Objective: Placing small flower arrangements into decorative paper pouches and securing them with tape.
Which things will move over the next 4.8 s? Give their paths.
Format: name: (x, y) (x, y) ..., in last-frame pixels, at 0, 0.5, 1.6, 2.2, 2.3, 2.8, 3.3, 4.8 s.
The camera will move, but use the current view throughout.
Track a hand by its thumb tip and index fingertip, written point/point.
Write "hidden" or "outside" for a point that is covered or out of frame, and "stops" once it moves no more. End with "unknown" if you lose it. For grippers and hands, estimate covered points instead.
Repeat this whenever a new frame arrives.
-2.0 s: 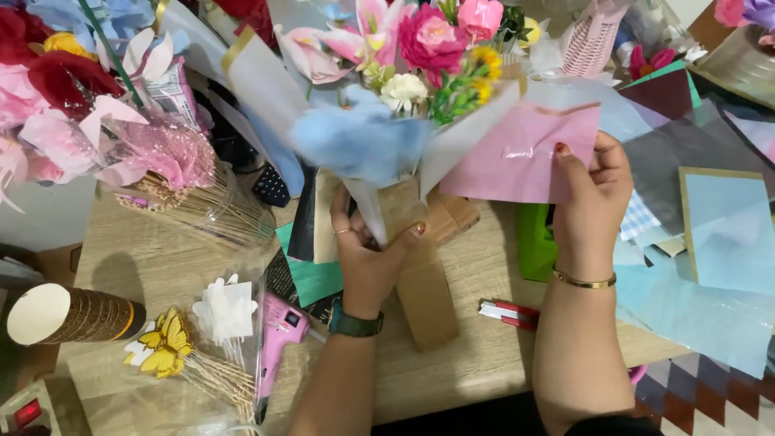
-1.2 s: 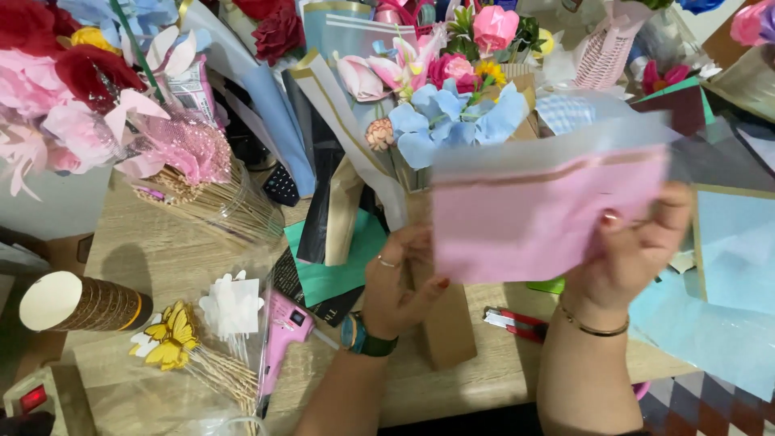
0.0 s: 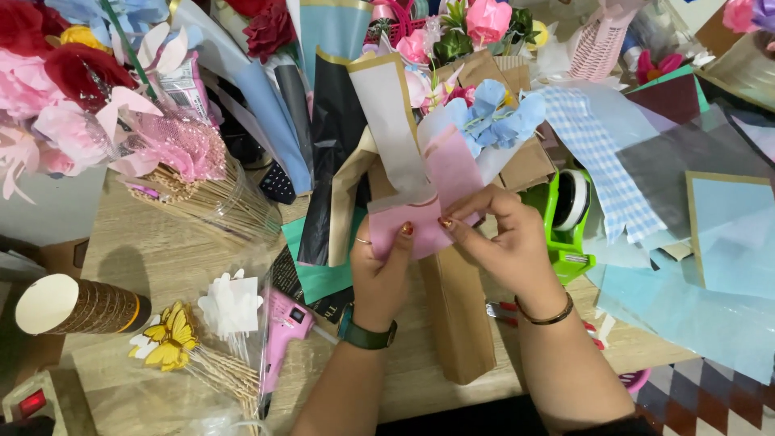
pink wrapping sheet with gold stripe: (430, 200) (393, 188) (427, 195) (436, 203) (440, 203) (448, 206) (509, 238) (570, 219)
strip of clear tape: hidden (505, 195) (501, 214) (508, 221) (512, 223) (525, 227) (601, 280) hidden
left hand: (405, 222)/(407, 214) (357, 201)/(359, 191) (394, 223)/(364, 211) (405, 221)/(377, 218) (407, 224)/(379, 221) (413, 228)/(387, 224) (461, 262)/(440, 248) (524, 231)/(505, 209)
right hand: (445, 226)/(453, 219) (528, 190)/(567, 166) (537, 267)/(535, 232) (525, 265)/(523, 249) (522, 272)/(526, 253) (555, 241)/(590, 215) (593, 294)/(615, 274) (606, 298)/(611, 277)

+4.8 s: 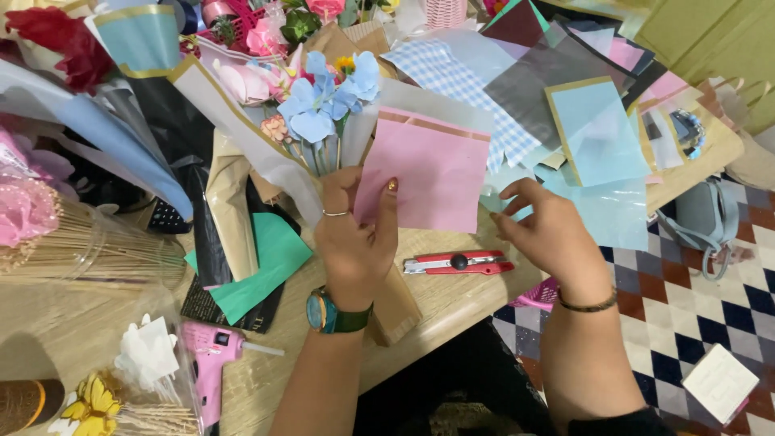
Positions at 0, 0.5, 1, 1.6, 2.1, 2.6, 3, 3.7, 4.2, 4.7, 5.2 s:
pink wrapping sheet with gold stripe: (426, 163) (333, 165) (356, 161) (338, 173) (317, 184) (427, 234) (394, 264) (359, 284) (359, 253) (427, 257) (441, 249)
left hand: (390, 187)/(367, 173) (303, 211)/(285, 204) (311, 208)/(295, 197) (272, 212)/(270, 210) (240, 216)/(250, 214) (210, 240)/(307, 212) (314, 230)/(324, 215) (328, 238)/(316, 211) (297, 228)/(282, 214) (402, 219)/(408, 218) (411, 211)/(417, 209)
right hand: (500, 225)/(502, 204) (386, 144)/(392, 105) (399, 141)/(382, 136) (381, 161)/(402, 95) (383, 172)/(383, 127) (371, 218)/(366, 228) (340, 252)/(341, 250) (335, 217)/(332, 223) (379, 197)/(391, 203) (487, 241)/(481, 232) (485, 236)/(477, 232)

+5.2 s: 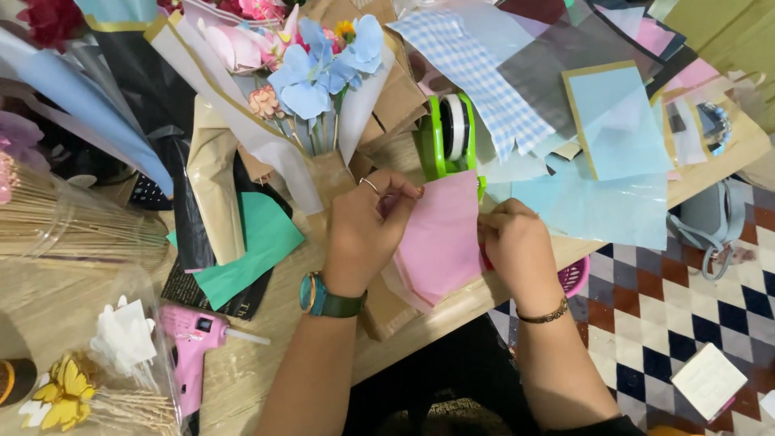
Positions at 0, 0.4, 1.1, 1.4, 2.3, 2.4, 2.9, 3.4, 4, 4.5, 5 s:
pink wrapping sheet with gold stripe: (438, 240) (430, 235) (358, 168) (335, 194) (352, 148) (338, 161) (350, 148) (346, 128) (345, 130) (299, 158) (341, 171)
left hand: (407, 197)/(414, 196) (397, 194)/(402, 189) (305, 187)/(296, 183) (251, 180)/(264, 185) (320, 185)/(324, 174) (278, 181)/(325, 185) (305, 194)/(293, 153) (303, 201)/(290, 149) (294, 191)/(269, 141) (368, 194)/(317, 155) (376, 218)/(321, 162)
right hand: (484, 226)/(477, 222) (484, 228)/(489, 228) (392, 170)/(396, 148) (357, 185)/(366, 158) (401, 129)/(428, 131) (389, 136)/(419, 145) (448, 136)/(384, 128) (365, 148)/(380, 122) (361, 158)/(407, 104) (353, 176)/(344, 158) (375, 155)/(375, 135)

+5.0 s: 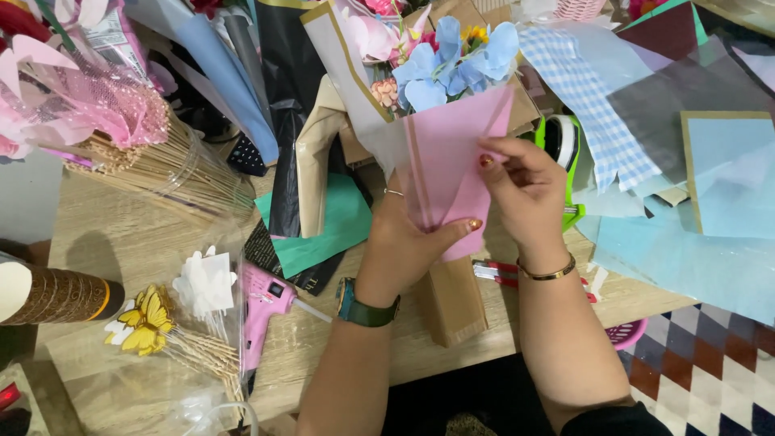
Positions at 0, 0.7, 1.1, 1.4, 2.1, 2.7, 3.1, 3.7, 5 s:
artificial flower bouquet with cardboard base and white wrap: (418, 107) (418, 107) (418, 107) (418, 107) (418, 107) (423, 141) (426, 142) (368, 137) (414, 137)
pink wrapping sheet with gold stripe: (448, 167) (470, 152) (465, 145) (447, 119) (459, 123) (521, 96) (621, 78) (604, 80) (524, 112)
left hand: (481, 219)/(430, 155) (466, 217)/(444, 199) (462, 208)/(438, 178) (433, 180)/(410, 194) (447, 205)/(442, 212) (416, 176)/(383, 159) (434, 191)/(385, 169) (362, 190)/(364, 159) (441, 171)/(371, 149)
right hand: (481, 157)/(487, 138) (492, 156)/(501, 150) (495, 160)/(553, 92) (464, 165)/(488, 158) (453, 180)/(476, 146) (490, 147)/(542, 96) (563, 123)/(594, 98) (552, 128)/(591, 109) (485, 167)/(529, 148)

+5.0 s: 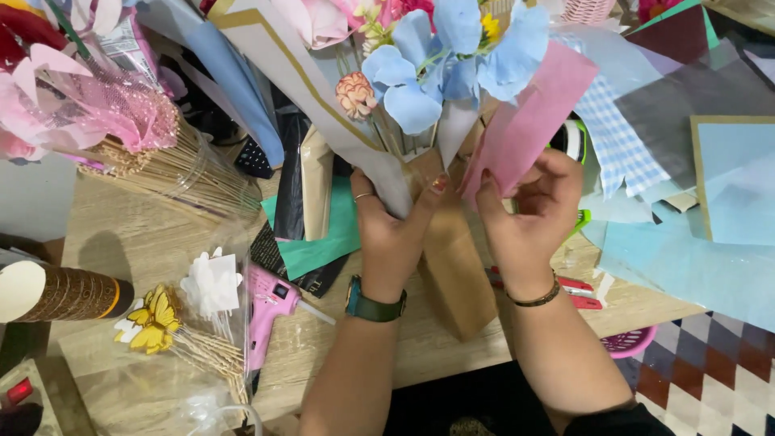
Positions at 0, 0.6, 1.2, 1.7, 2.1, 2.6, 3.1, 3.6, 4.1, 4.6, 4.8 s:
artificial flower bouquet with cardboard base and white wrap: (420, 143) (418, 152) (423, 139) (419, 141) (416, 140) (387, 130) (396, 137) (407, 137) (453, 137) (570, 129) (548, 137)
pink wrapping sheet with gold stripe: (530, 119) (439, 128) (432, 159) (458, 146) (458, 125) (447, 127) (441, 125) (440, 127) (469, 130) (543, 98) (522, 117)
left hand: (446, 177)/(377, 154) (439, 184)/(400, 155) (428, 183)/(391, 154) (454, 199)/(392, 158) (456, 187)/(398, 152) (447, 183)/(385, 139) (450, 183)/(398, 142) (445, 186)/(419, 164) (467, 189)/(441, 169) (552, 166)/(521, 171) (533, 173)/(504, 173)
right hand: (491, 173)/(536, 154) (468, 189)/(463, 184) (446, 188)/(462, 166) (454, 171)/(460, 159) (458, 141)/(463, 137) (433, 158)/(445, 147) (448, 117)/(447, 105) (427, 212)/(432, 181) (449, 214)/(466, 162) (572, 196)/(567, 200) (567, 198)/(563, 200)

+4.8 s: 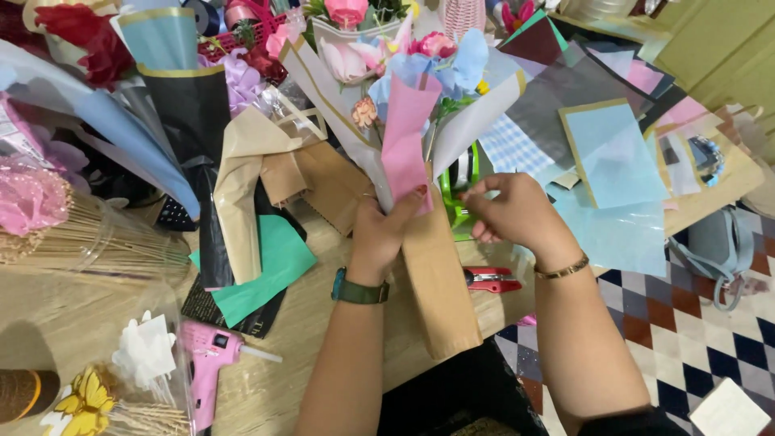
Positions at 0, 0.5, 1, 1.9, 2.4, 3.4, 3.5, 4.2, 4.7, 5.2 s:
artificial flower bouquet with cardboard base and white wrap: (412, 160) (405, 169) (411, 174) (403, 173) (394, 169) (390, 171) (391, 174) (405, 175) (403, 176) (399, 172)
pink wrapping sheet with gold stripe: (408, 139) (401, 144) (427, 136) (439, 129) (405, 140) (380, 142) (384, 147) (424, 149) (419, 150) (416, 145)
strip of clear tape: (463, 200) (466, 237) (407, 197) (389, 194) hidden hidden hidden hidden hidden hidden
strip of clear tape: hidden hidden hidden hidden hidden (473, 230) (486, 232) (426, 192) stops
left hand: (427, 186)/(407, 190) (420, 188)/(403, 188) (422, 213)/(414, 220) (421, 213)/(402, 196) (406, 202)/(381, 201) (404, 195)/(394, 195) (404, 196)/(397, 199) (417, 219)/(401, 198) (421, 217)/(399, 199) (416, 220)/(395, 200)
right hand: (466, 201)/(466, 203) (470, 251)/(467, 256) (425, 206)/(395, 180) (391, 208)/(425, 165) (442, 178)/(442, 158) (479, 242)/(480, 247) (488, 228)/(488, 232) (430, 208)/(421, 169) (426, 202)/(425, 174) (423, 205)/(428, 176)

